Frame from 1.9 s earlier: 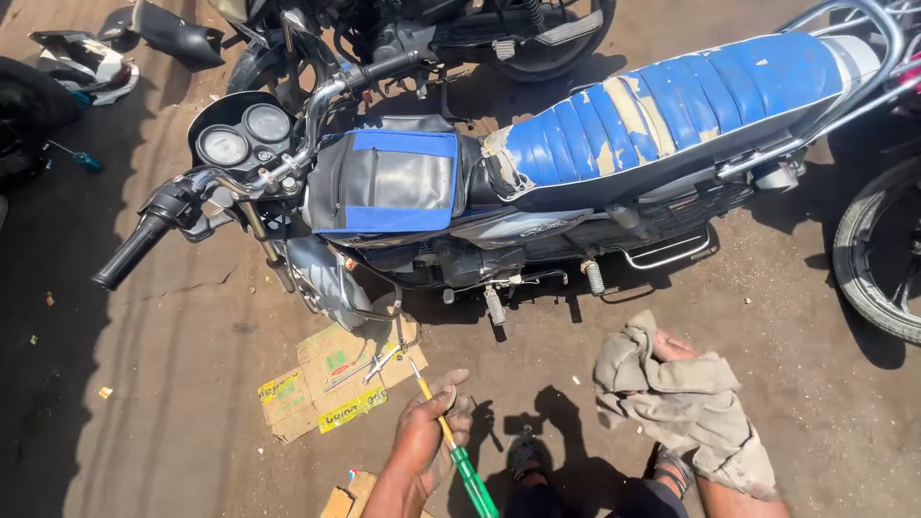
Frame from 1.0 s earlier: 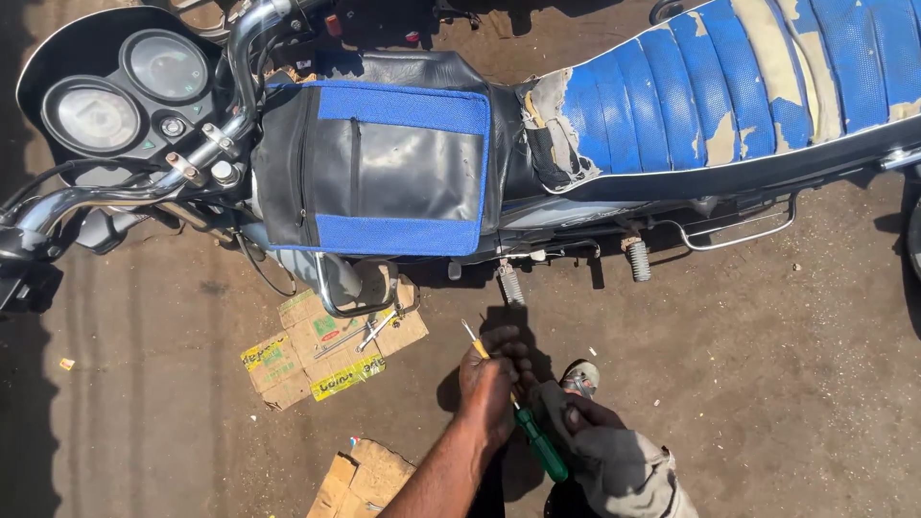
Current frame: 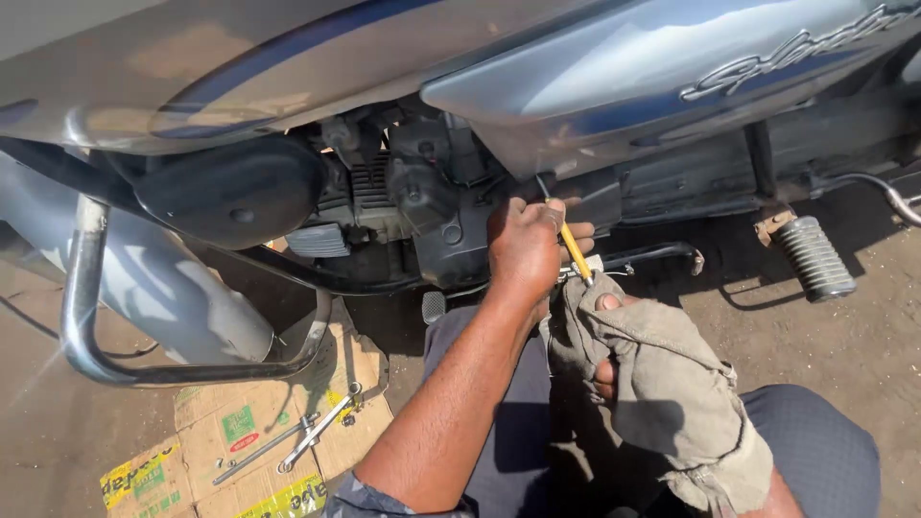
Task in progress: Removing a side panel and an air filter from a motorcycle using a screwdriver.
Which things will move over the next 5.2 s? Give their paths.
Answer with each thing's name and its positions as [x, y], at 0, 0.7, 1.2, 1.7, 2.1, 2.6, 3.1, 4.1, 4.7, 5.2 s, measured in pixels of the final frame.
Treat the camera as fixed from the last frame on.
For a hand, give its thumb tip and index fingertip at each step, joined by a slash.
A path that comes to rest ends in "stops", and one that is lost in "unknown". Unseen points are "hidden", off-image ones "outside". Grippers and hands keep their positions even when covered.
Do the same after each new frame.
green-handled screwdriver with yellow shaft: [581, 265] [568, 238] [556, 232] [567, 256] [586, 260] [600, 259] [585, 260] [579, 259] [584, 257] [574, 270]
grey-beige cloth rag: [662, 381] [630, 340] [589, 307] [650, 366] [584, 432] stops
left hand: [544, 194]/[537, 196] [544, 181]/[535, 186] [574, 248]/[598, 259] [545, 203]/[566, 202] [551, 211]/[575, 186] [597, 258]/[611, 237] [587, 259]/[606, 246] [528, 185]/[554, 180] [497, 153]/[531, 139] [531, 188]/[556, 202]
right hand: [603, 290]/[588, 305] [608, 280]/[577, 284] [534, 286]/[558, 266] [589, 365]/[617, 345] [690, 325]/[649, 330] [635, 324]/[635, 305] [600, 334]/[626, 282] [610, 295]/[597, 283] [601, 288]/[607, 270] [592, 300]/[592, 285]

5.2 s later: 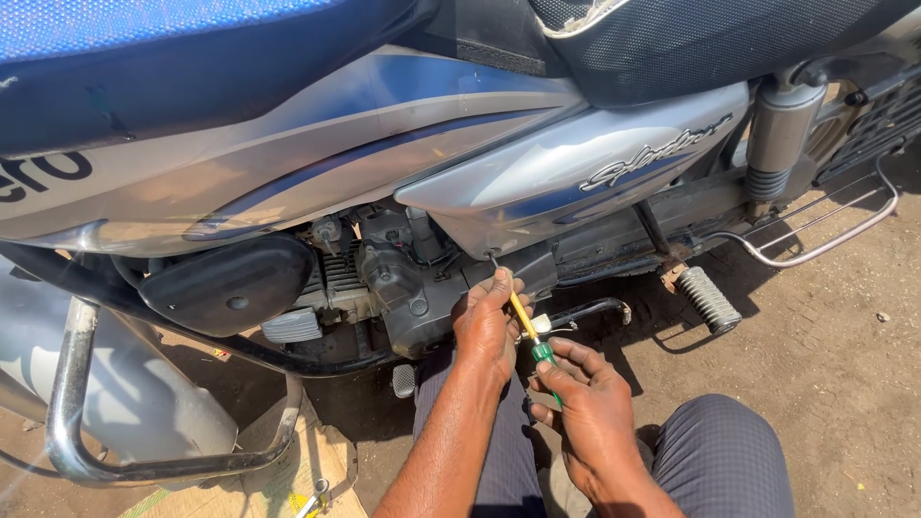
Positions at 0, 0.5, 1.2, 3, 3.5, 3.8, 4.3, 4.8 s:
green-handled screwdriver with yellow shaft: [534, 338] [559, 357] [637, 387] [678, 371] [680, 363] [649, 425] [601, 410] [598, 357]
silver and blue motorcycle side panel: [567, 176] [570, 173] [581, 166] hidden hidden [288, 507] stops
left hand: [489, 271]/[512, 281] [467, 263]/[489, 250] [431, 170]/[395, 164] unknown
right hand: [552, 363]/[551, 350] [573, 388]/[578, 371] [669, 423]/[668, 401] [708, 405]/[690, 397] [702, 408]/[683, 421] [685, 453]/[675, 432] [629, 447]/[627, 418] [610, 387]/[616, 360]

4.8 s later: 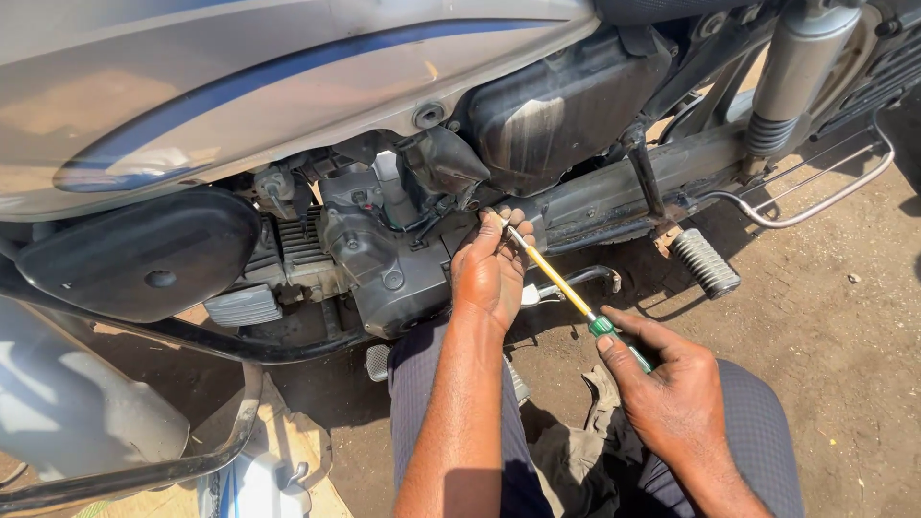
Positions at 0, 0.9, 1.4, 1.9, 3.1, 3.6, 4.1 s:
green-handled screwdriver with yellow shaft: [589, 314] [545, 302] stops
left hand: [485, 214]/[507, 215] [477, 233]/[488, 222] [473, 232]/[503, 220] [495, 241]/[513, 236] [511, 244]/[527, 238] [521, 257]/[532, 249] [517, 246]/[529, 244]
right hand: [603, 344]/[608, 316] [555, 333]/[565, 305] [570, 329]/[573, 309] [559, 349]/[566, 322] [570, 349]/[570, 331] [570, 336]/[560, 324] [557, 342]/[562, 318]

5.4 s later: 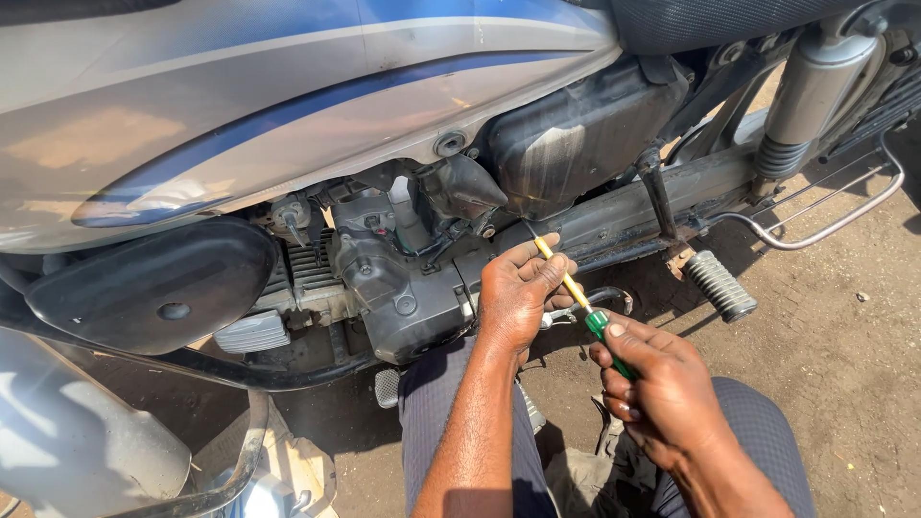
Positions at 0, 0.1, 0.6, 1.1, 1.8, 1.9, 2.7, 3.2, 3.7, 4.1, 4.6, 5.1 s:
green-handled screwdriver with yellow shaft: [586, 305] [589, 304] [587, 304] [589, 302] [575, 306] [580, 299] [642, 269] [642, 264] [652, 276] [660, 276] [672, 265] [660, 267]
left hand: [561, 259]/[555, 238] [564, 257]/[557, 237] [564, 258]/[571, 267] [559, 258]/[578, 246] [543, 255]/[560, 246] [543, 256]/[556, 252] [617, 226]/[610, 208] [618, 215]/[613, 215] [634, 230]/[640, 250] [630, 234]/[648, 227] [674, 262]/[683, 272] [680, 274]/[679, 265]
right hand: [614, 329]/[602, 316] [623, 324]/[599, 323] [602, 328]/[580, 322] [608, 334]/[605, 311] [593, 331]/[578, 320] [591, 332]/[588, 311] [654, 307]/[661, 280] [671, 290]/[657, 277] [657, 301]/[661, 281] [678, 312]/[663, 302] [690, 303]/[709, 271] [714, 308]/[712, 300]

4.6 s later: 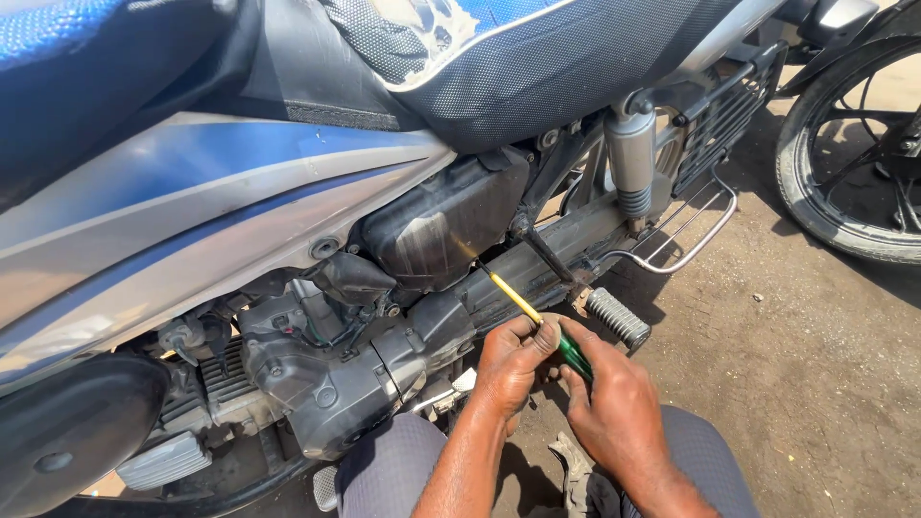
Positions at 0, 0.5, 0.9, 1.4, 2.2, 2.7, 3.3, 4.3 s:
green-handled screwdriver with yellow shaft: [541, 322] [536, 325] [551, 336] [548, 337] [551, 336] [546, 343] [551, 337] [613, 260]
left hand: [546, 318]/[559, 324] [554, 327]/[557, 317] [555, 336]/[558, 320] [558, 339]/[560, 317] [558, 345]/[561, 320] [554, 335]/[558, 324] [504, 290]/[516, 284] [497, 274]/[506, 276]
right hand: [555, 357]/[567, 324] [581, 355]/[583, 346] [584, 374]/[585, 367] [582, 369]/[583, 353] [588, 370]/[590, 357] [584, 361]/[585, 349] [581, 366]/[572, 352] [645, 303]/[643, 283]

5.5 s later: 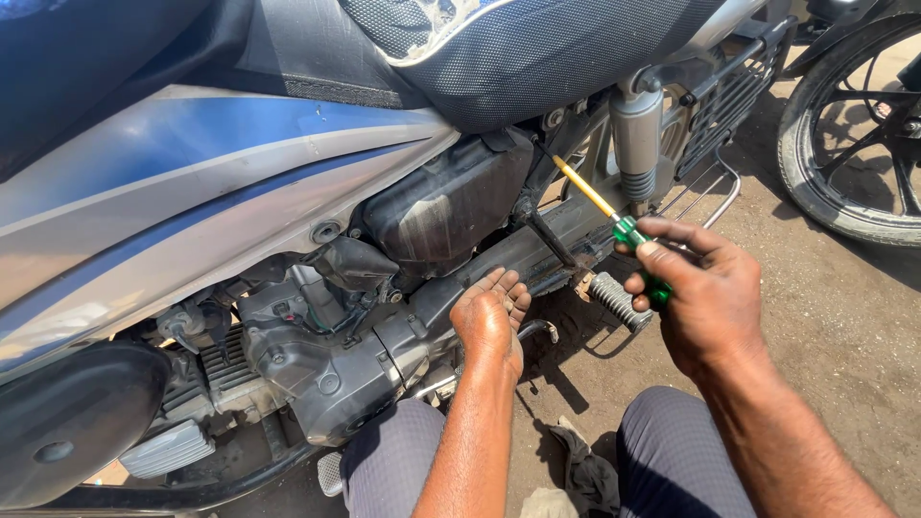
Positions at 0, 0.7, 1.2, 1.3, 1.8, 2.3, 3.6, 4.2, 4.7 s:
green-handled screwdriver with yellow shaft: [613, 216] [623, 204] [627, 202] [632, 206] [623, 210] [616, 217] [607, 223] [675, 264] [676, 287]
left hand: [501, 291]/[502, 272] [599, 213]/[621, 220] [603, 169]/[620, 181] [606, 173]/[618, 179] [577, 167]/[597, 180] [571, 168]/[584, 183] [555, 162]/[563, 181] [548, 142]/[552, 164] [549, 195]/[561, 205]
right hand: [651, 244]/[644, 220] [636, 243]/[645, 201] [676, 233]/[677, 205] [682, 233]/[670, 222] [656, 231]/[650, 221] [664, 236]/[658, 223] [640, 243]/[632, 223] [733, 299]/[700, 284] [739, 316]/[700, 299]

